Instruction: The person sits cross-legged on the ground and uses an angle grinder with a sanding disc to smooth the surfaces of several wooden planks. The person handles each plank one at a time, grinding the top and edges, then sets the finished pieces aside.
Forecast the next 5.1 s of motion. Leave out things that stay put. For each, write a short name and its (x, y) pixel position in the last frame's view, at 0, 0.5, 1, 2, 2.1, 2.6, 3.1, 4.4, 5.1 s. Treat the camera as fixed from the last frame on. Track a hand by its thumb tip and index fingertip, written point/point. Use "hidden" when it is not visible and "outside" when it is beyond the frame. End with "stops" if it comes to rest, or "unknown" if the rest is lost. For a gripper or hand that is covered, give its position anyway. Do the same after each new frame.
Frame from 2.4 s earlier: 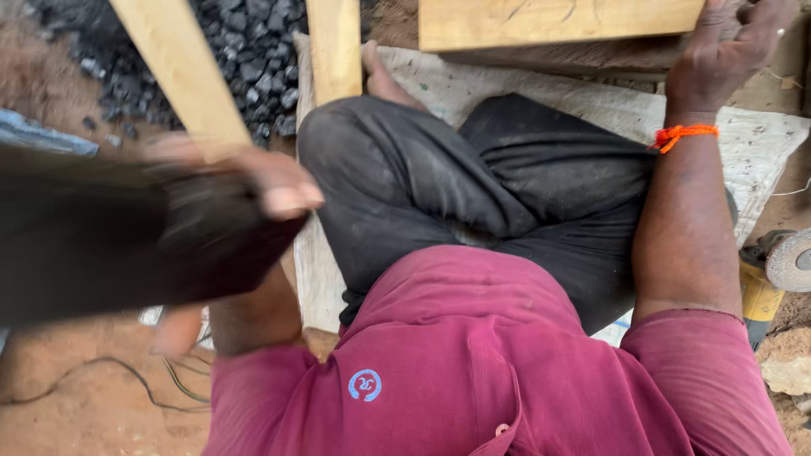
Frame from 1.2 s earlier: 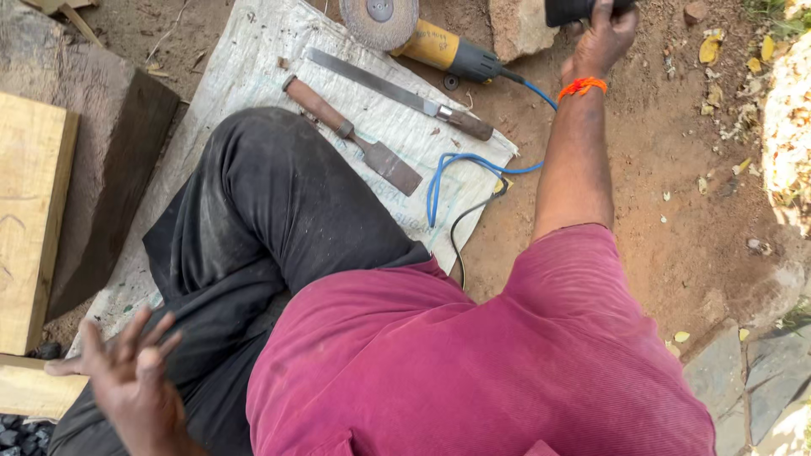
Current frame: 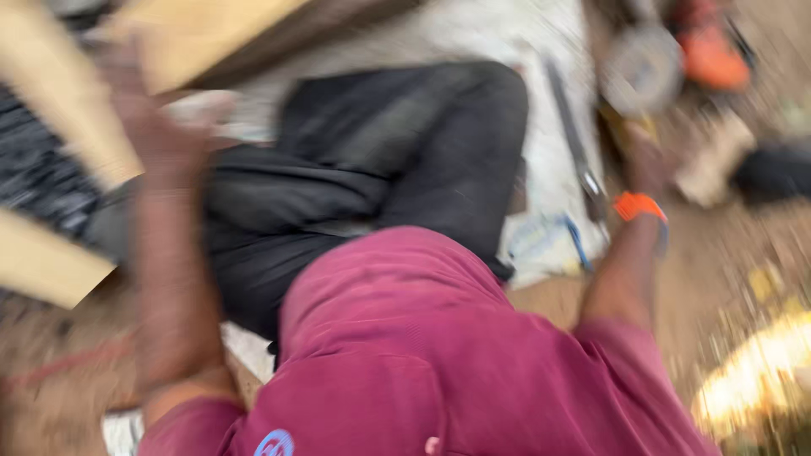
yellow angle grinder: (637, 114) (656, 125) (622, 49) outside outside outside outside outside outside
short wooden plank with blue marks: (209, 32) (177, 29) (146, 27) outside outside outside outside outside outside
right hand: (611, 110)/(654, 95) (621, 151)/(662, 124) (574, 89)/(601, 52) (330, 122)/(333, 81) (339, 134)/(341, 87) (368, 6)/(340, 8) outside outside outside

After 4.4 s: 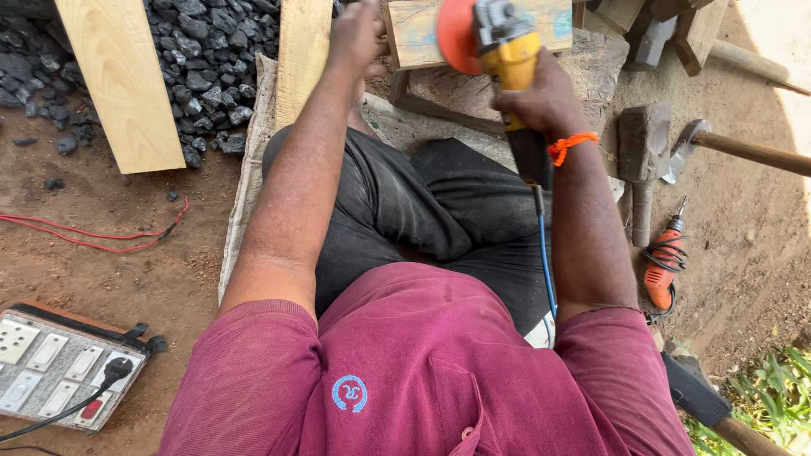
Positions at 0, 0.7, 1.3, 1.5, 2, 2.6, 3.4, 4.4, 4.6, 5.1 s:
yellow angle grinder: (514, 73) (567, 125) (595, 144) (608, 148) (554, 114) (499, 89) (557, 109) (589, 111) (576, 100) (487, 50)
short wooden plank with blue marks: (479, 32) (462, 54) (481, 73) (481, 71) (458, 61) (412, 55) (466, 55) (469, 56) (471, 48) (451, 59)
left hand: (366, 7)/outside outside (401, 16)/(370, 3) (395, 15)/(366, 3) (369, 1)/(352, 7) outside/(360, 17) outside/(380, 15) (396, 27)/(387, 22) (396, 54)/(396, 44) (390, 57)/(396, 36)
right hand: (497, 104)/(522, 63) (547, 146)/(576, 111) (578, 166)/(610, 140) (583, 166)/(613, 138) (541, 145)/(576, 104) (494, 127)/(523, 81) (536, 141)/(566, 101) (568, 129)/(588, 100) (554, 122)/(569, 92) (478, 87)/(498, 40)

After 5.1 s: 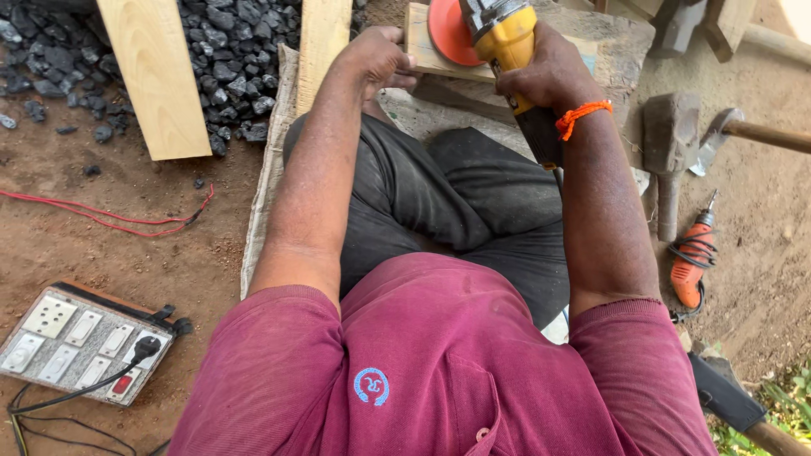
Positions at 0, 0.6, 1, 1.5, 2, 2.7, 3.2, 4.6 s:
yellow angle grinder: (512, 51) (504, 39) (550, 63) (646, 103) (632, 115) (631, 135) (634, 137) (645, 98)
short wooden plank with blue marks: (475, 61) (475, 60) (460, 46) (511, 56) (500, 56) (500, 56) (494, 54) (521, 40)
left hand: (414, 60)/(420, 39) (416, 59)/(419, 35) (416, 59)/(419, 35) (426, 52)/(424, 29) (441, 9)/(428, 12) (442, 10)/(429, 11) (439, 8)/(425, 10) (457, 65)/(456, 26)
right hand: (503, 88)/(522, 41) (495, 78)/(512, 32) (536, 98)/(554, 56) (618, 124)/(630, 104) (611, 135)/(620, 109) (611, 158)/(629, 130) (612, 162)/(635, 130) (617, 120)/(638, 86)

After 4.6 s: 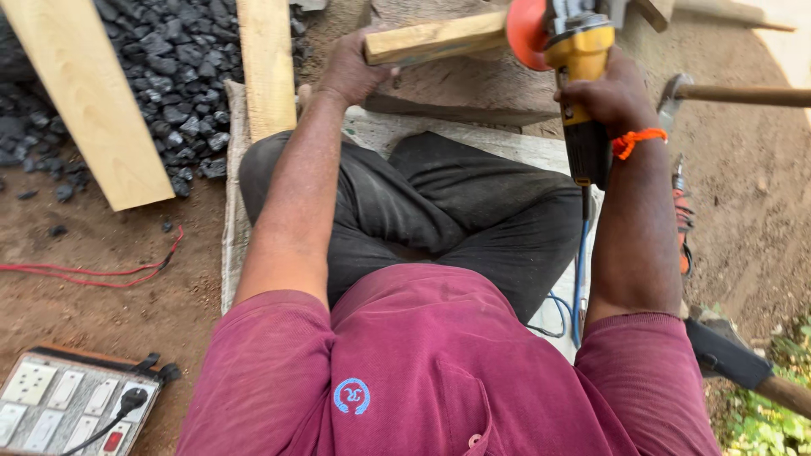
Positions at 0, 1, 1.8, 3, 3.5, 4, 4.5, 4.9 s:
yellow angle grinder: (582, 70) (506, 62) (472, 58) (589, 63) (539, 64) (503, 60) (579, 68) (629, 65)
short wooden plank with blue marks: (456, 35) (415, 41) (513, 20) (462, 35) (444, 35) (405, 38) (463, 33) (473, 30)
right hand: (560, 95)/(574, 59) (499, 96)/(519, 48) (464, 102)/(486, 43) (570, 86)/(588, 55) (526, 98)/(552, 50) (492, 99)/(513, 39) (555, 95)/(573, 52) (605, 88)/(620, 65)

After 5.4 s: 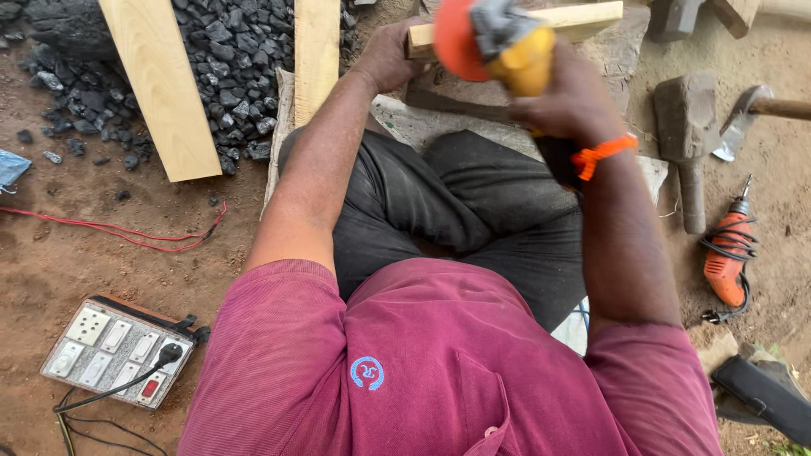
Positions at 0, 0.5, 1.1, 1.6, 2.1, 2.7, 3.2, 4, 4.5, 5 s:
yellow angle grinder: (527, 71) (556, 73) (682, 115) (656, 144) (646, 122) (606, 101) (501, 62) (604, 92) (633, 102) (492, 52)
short wooden plank with blue marks: (551, 24) (452, 36) (500, 48) (503, 55) (503, 59) (500, 56) (559, 33) (499, 54) (504, 54) (573, 47)
left hand: (430, 66)/(432, 35) (427, 61)/(432, 27) (408, 58)/(434, 14) (427, 58)/(410, 22) (429, 71)/(426, 35) (428, 69)/(423, 36) (423, 56)/(424, 34) (424, 66)/(422, 34) (427, 66)/(423, 32) (421, 54)/(420, 39)
right hand: (518, 112)/(544, 52) (538, 107)/(569, 55) (653, 129)/(678, 97) (629, 157)/(662, 116) (619, 142)/(646, 100) (582, 129)/(606, 87) (492, 101)/(512, 47) (580, 125)/(609, 85) (605, 129)/(631, 96) (487, 94)/(504, 40)

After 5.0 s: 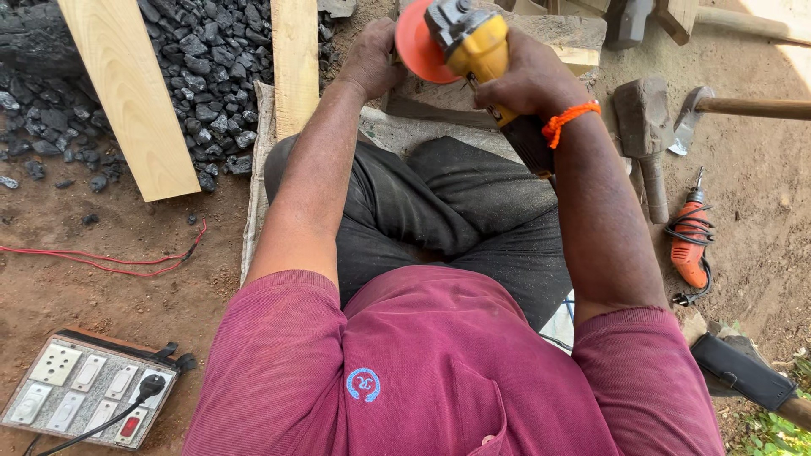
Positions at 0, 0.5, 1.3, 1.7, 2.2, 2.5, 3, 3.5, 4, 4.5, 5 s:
yellow angle grinder: (485, 61) (570, 80) (659, 120) (658, 143) (617, 104) (589, 89) (574, 88) (552, 80) (548, 75) (536, 57) (572, 58)
short wooden plank with blue marks: (558, 56) (469, 55) (493, 56) (498, 74) (476, 55) (477, 55) (476, 56) (465, 54) (460, 53) (458, 57) (484, 54)
left hand: (410, 61)/(409, 46) (417, 69)/(412, 39) (414, 71)/(411, 42) (408, 50)/(424, 42) (404, 57)/(385, 36) (406, 49)/(397, 37) (405, 48)/(392, 40) (405, 48)/(393, 39) (403, 47)/(393, 36) (412, 81)/(397, 24) (414, 82)/(400, 26)
right hand: (482, 102)/(497, 49) (553, 114)/(569, 72) (635, 138)/(650, 117) (633, 152)/(656, 125) (598, 124)/(624, 95) (576, 113)/(600, 76) (563, 113)/(588, 75) (543, 115)/(569, 73) (536, 110)/(560, 69) (521, 90)/(544, 47) (553, 88)/(577, 52)

